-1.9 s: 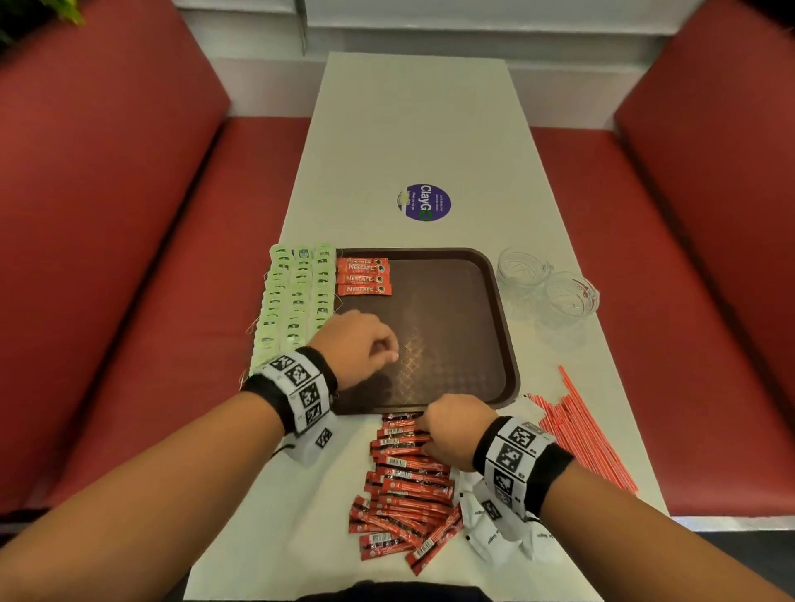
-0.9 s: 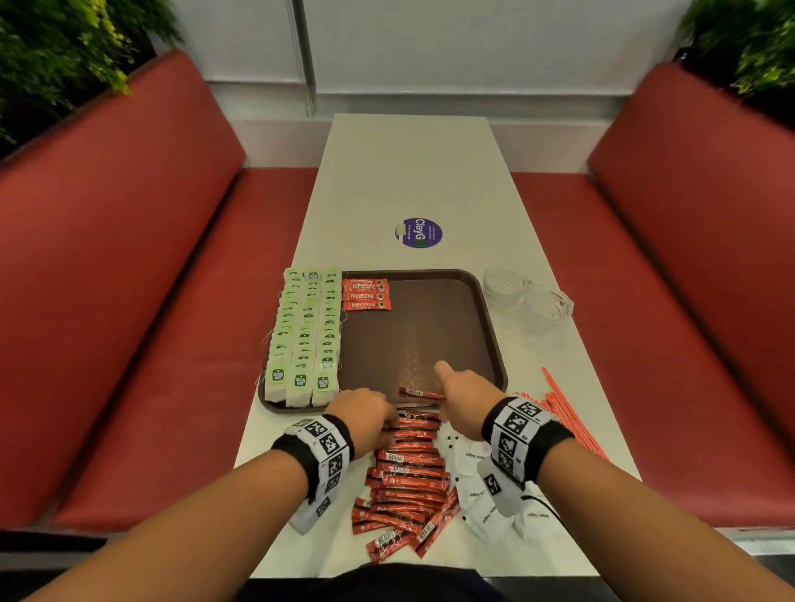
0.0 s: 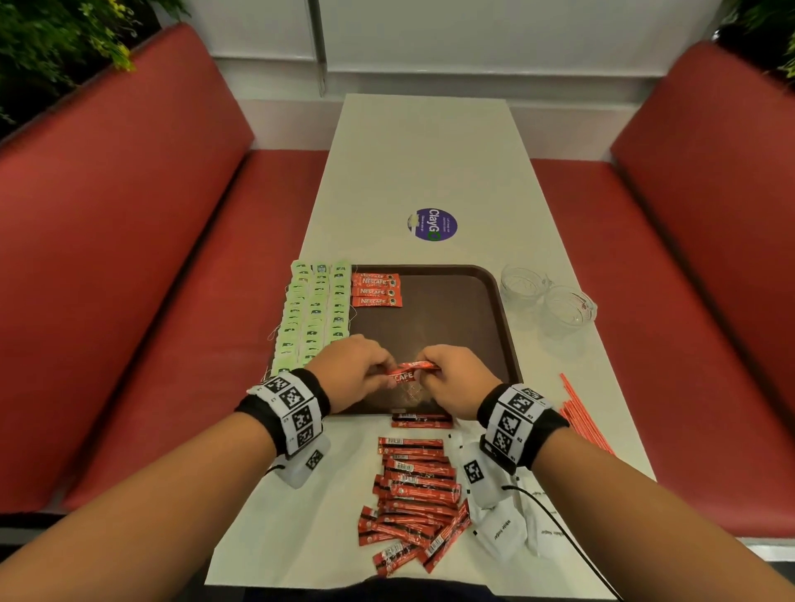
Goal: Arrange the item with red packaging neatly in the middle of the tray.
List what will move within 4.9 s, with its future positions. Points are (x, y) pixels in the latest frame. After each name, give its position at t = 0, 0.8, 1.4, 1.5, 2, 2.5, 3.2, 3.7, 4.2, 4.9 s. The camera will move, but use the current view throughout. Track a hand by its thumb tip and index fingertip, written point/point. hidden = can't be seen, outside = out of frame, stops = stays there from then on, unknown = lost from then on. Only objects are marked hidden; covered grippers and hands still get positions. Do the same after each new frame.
red Nescafe sachet: (420, 365) (423, 322) (413, 329) (412, 328) (378, 321) (385, 313) (378, 312) stops
red Nescafe sachet: (401, 375) (383, 310) (381, 307) stops
red Nescafe sachet: (421, 417) (421, 417) (421, 417) (421, 417) (421, 417) (412, 419) (412, 418) (412, 417) (426, 393) (434, 356)
red Nescafe sachet: (421, 425) (421, 425) (421, 425) (421, 425) (421, 425) (421, 425) (407, 441) (409, 439) (392, 400) (378, 334)
left hand: (396, 378)/(397, 371) (371, 305)/(370, 303) (404, 294)/(396, 299) (412, 316)/(407, 318) (365, 318)/(358, 318) (375, 317)/(374, 314) (408, 428)/(402, 428) (401, 464)/(404, 453) (372, 399)/(362, 407) (366, 328)/(363, 333)
right hand: (417, 373)/(416, 380) (430, 325)/(424, 331) (420, 327)/(418, 328) (419, 325)/(416, 325) (417, 392)/(416, 394) (439, 443)/(424, 426) (432, 431)/(436, 431) (421, 427)/(421, 416) (406, 399)/(423, 409) (427, 358)/(431, 361)

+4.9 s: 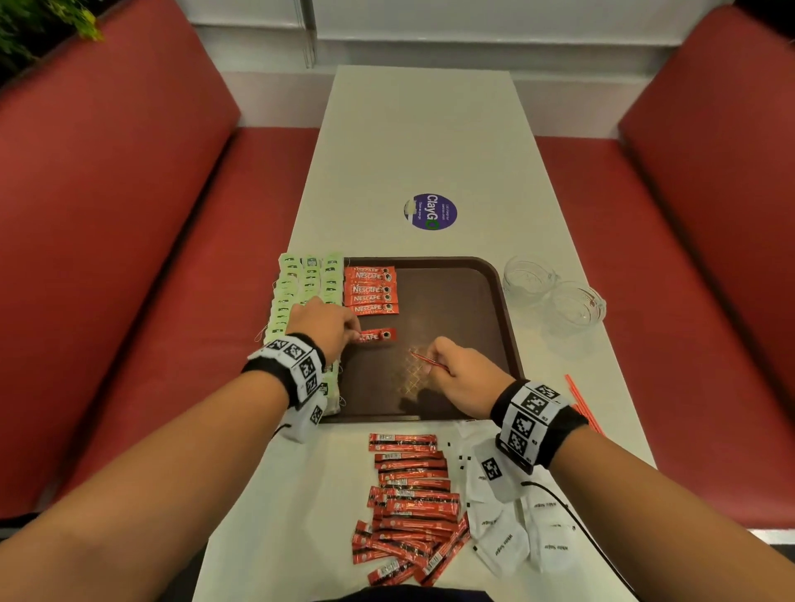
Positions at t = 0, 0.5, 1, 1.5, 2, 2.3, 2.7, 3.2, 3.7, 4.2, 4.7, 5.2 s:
red Nescafe sachet: (431, 362) (424, 355) (420, 350) (382, 338) (380, 337) (378, 323) stops
red Nescafe sachet: (371, 335) (380, 321) (377, 318) (374, 315) (374, 315) (374, 315) (374, 315) (374, 315) (374, 315) (374, 315) hidden hidden
red Nescafe sachet: (402, 438) (402, 438) (402, 438) (402, 438) (402, 438) (396, 435) (399, 445) (423, 431) (445, 422) (436, 389) (434, 355) (431, 353)
red Nescafe sachet: (402, 447) (402, 447) (402, 447) (402, 447) (402, 447) (402, 447) (402, 447) (402, 447) (417, 453) (405, 395) (380, 344) (381, 341)
left hand: (359, 329)/(356, 334) (373, 321)/(374, 321) (402, 303)/(398, 307) (367, 335)/(368, 334) (374, 342)/(375, 336) (369, 327)/(369, 323) (383, 347)/(380, 343) (402, 453)/(404, 440) (405, 450)/(405, 449) (392, 398)/(402, 380) (368, 342)/(364, 343) (370, 342)/(370, 338)
right hand: (424, 364)/(428, 366) (430, 361)/(433, 363) (425, 354)/(426, 361) (419, 374)/(430, 361) (402, 434)/(406, 425) (407, 446)/(417, 436) (423, 438)/(426, 442) (455, 425)/(455, 433) (436, 438)/(437, 420) (425, 397)/(434, 405) (421, 361)/(421, 362) (438, 356)/(429, 366)

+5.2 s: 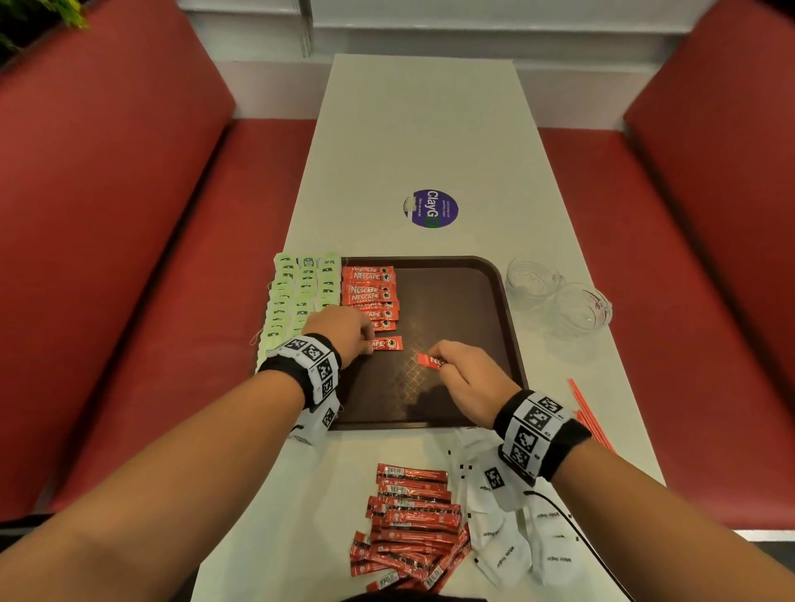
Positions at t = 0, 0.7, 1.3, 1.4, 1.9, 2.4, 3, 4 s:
red Nescafe sachet: (431, 361) (421, 357) (380, 354) (379, 361) (380, 361) (380, 343) (371, 352) (371, 352)
red Nescafe sachet: (412, 473) (412, 473) (412, 473) (412, 473) (412, 473) (402, 467) (435, 439) (428, 408)
red Nescafe sachet: hidden hidden hidden hidden hidden (420, 492) (420, 492) (392, 418)
left hand: (369, 345)/(369, 341) (367, 326)/(365, 317) (365, 351)/(365, 348) (360, 360)/(359, 358) (376, 361)/(374, 355) (379, 339)/(375, 334) (424, 509)/(416, 482) (401, 432)/(396, 411)
right hand: (438, 363)/(429, 373) (426, 365)/(412, 356) (419, 389)/(420, 350) (419, 413)/(421, 395) (408, 479)/(411, 450) (415, 464)/(413, 462) (449, 443)/(460, 449) (419, 414)/(425, 418)

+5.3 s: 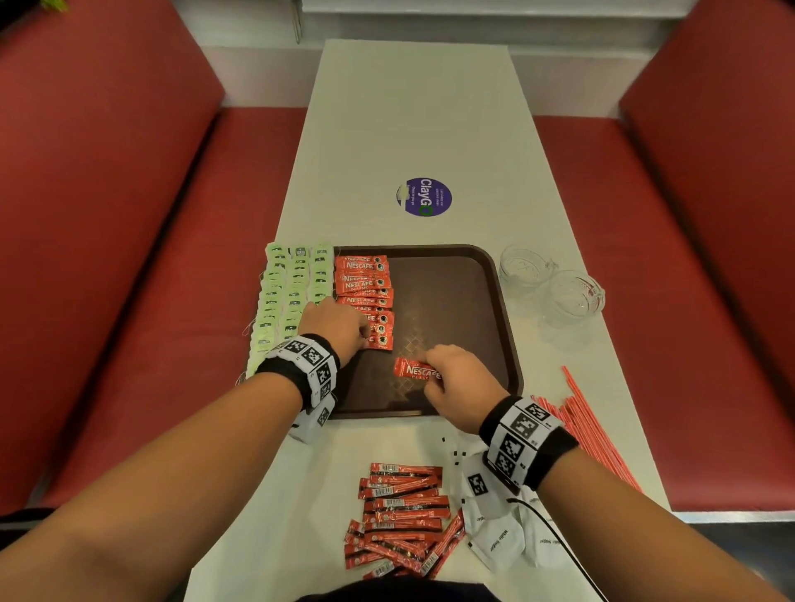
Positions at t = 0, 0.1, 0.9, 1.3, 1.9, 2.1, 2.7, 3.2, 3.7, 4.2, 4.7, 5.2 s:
red Nescafe sachet: (419, 370) (417, 368) (376, 376) (372, 356) (366, 358) (366, 358) (366, 358) (366, 358) (366, 358) hidden hidden hidden
red Nescafe sachet: (406, 469) (406, 469) (406, 469) (394, 466) (403, 424) (415, 421) (407, 426) (413, 407) (418, 381) (414, 369) (411, 368) (379, 374)
red Nescafe sachet: hidden hidden (398, 491) (398, 491) (398, 491) (398, 491) (406, 448) (396, 429) (373, 372) (372, 365) (366, 363) (366, 363)
left hand: (372, 337)/(367, 335) (384, 328)/(376, 329) (367, 366)/(366, 356) (367, 355)/(362, 351) (385, 383)/(377, 385) (405, 464)/(396, 445) (393, 444)/(386, 446) (397, 419)/(393, 404) (359, 363)/(354, 364) (354, 361)/(361, 360) (383, 342)/(373, 349) (356, 367)/(357, 368)
right hand: (425, 377)/(411, 369) (425, 376)/(410, 365) (397, 466)/(399, 443) (400, 462)/(406, 459) (407, 430)/(423, 433) (433, 426)/(449, 432) (407, 427)/(415, 432) (410, 407)/(419, 424) (417, 388)/(420, 390) (426, 378)/(414, 366) (420, 371)/(405, 347) (404, 395)/(409, 346)

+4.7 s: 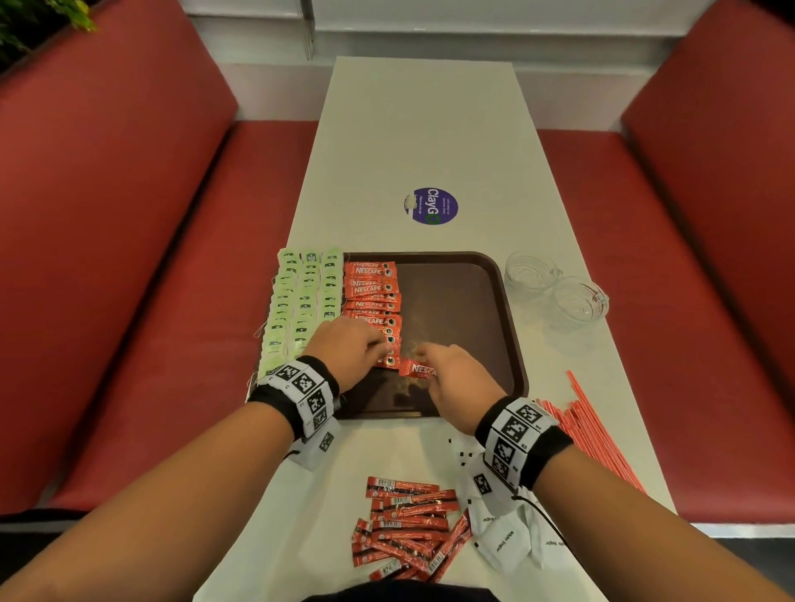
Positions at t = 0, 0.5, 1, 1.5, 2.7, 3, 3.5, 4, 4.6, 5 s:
red Nescafe sachet: (419, 369) (387, 375) (385, 379) (382, 371) (372, 374) (372, 374) (372, 374) hidden hidden hidden
red Nescafe sachet: (404, 485) (404, 485) (404, 485) (397, 484) (426, 418) (421, 406) (413, 386) (415, 379) (414, 379) (410, 384)
red Nescafe sachet: hidden hidden hidden hidden (413, 469) (404, 434) (383, 405) (383, 387) (383, 369) (376, 379)
left hand: (391, 343)/(381, 351) (365, 368)/(365, 369) (379, 379)/(376, 373) (376, 367)/(373, 366) (395, 469)/(392, 458) (381, 436)/(377, 435) (377, 404)/(375, 395) (376, 387)/(367, 378) (381, 366)/(374, 359) (371, 354)/(377, 341)
right hand: (428, 372)/(413, 349) (411, 395)/(416, 348) (403, 477)/(402, 452) (416, 502)/(408, 464) (426, 432)/(444, 435) (407, 402)/(422, 418) (397, 394)/(410, 398) (409, 384)/(424, 396) (414, 381)/(409, 384) (411, 386)/(402, 385)

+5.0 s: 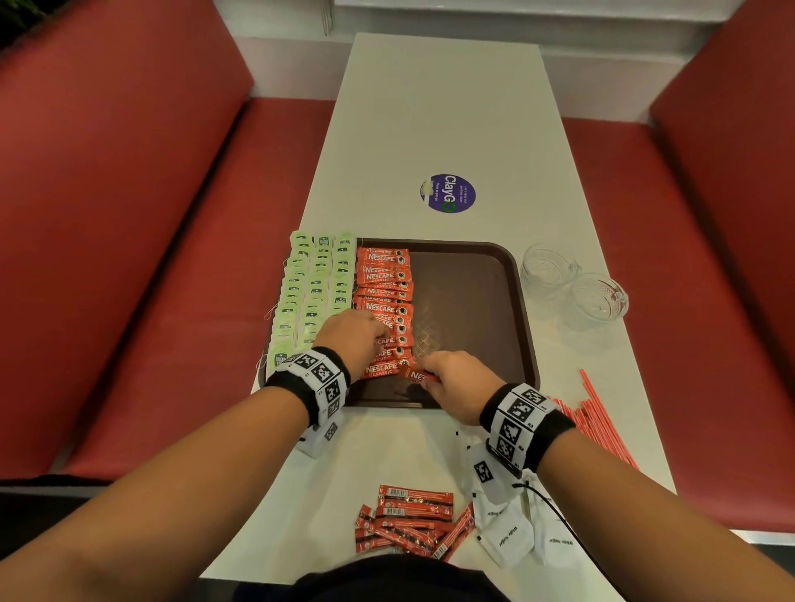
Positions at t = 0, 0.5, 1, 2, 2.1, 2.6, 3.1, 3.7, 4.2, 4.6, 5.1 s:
red Nescafe sachet: (420, 375) (425, 374) (391, 383) (391, 376) (389, 376) (380, 374) (380, 374) (380, 374) hidden hidden hidden
red Nescafe sachet: (416, 494) (416, 494) (416, 494) (408, 480) (410, 473) (427, 506) (412, 471) (417, 403) (427, 373) (438, 371) (439, 375)
red Nescafe sachet: (396, 535) (396, 535) (396, 535) (396, 535) (396, 535) (405, 540) (395, 480) (370, 408) (384, 376) (384, 386) (385, 371)
red Nescafe sachet: (455, 534) (455, 534) (455, 534) (455, 534) (455, 534) (443, 538) (420, 471) hidden hidden hidden (412, 373)
red Nescafe sachet: hidden hidden hidden (404, 561) (404, 561) (404, 561) (384, 511) (381, 506) stops
red Nescafe sachet: hidden hidden hidden (384, 542) (384, 542) (384, 542) (377, 499) (371, 473) stops
left hand: (381, 342)/(388, 329) (394, 357)/(393, 347) (373, 370)/(372, 367) (394, 373)/(389, 361) (404, 383)/(396, 378) (401, 552)/(404, 510) (384, 491)/(386, 474) (370, 401)/(373, 402) (372, 375)/(373, 371) (376, 376)/(372, 365) (380, 366)/(378, 363)
right hand: (421, 377)/(412, 376) (424, 375)/(419, 376) (413, 393)/(421, 353) (422, 484)/(416, 469) (429, 476)/(422, 473) (456, 549)/(447, 506) (422, 496)/(431, 483) (404, 414)/(398, 408) (412, 377)/(413, 376) (432, 381)/(430, 379) (417, 381)/(423, 390)

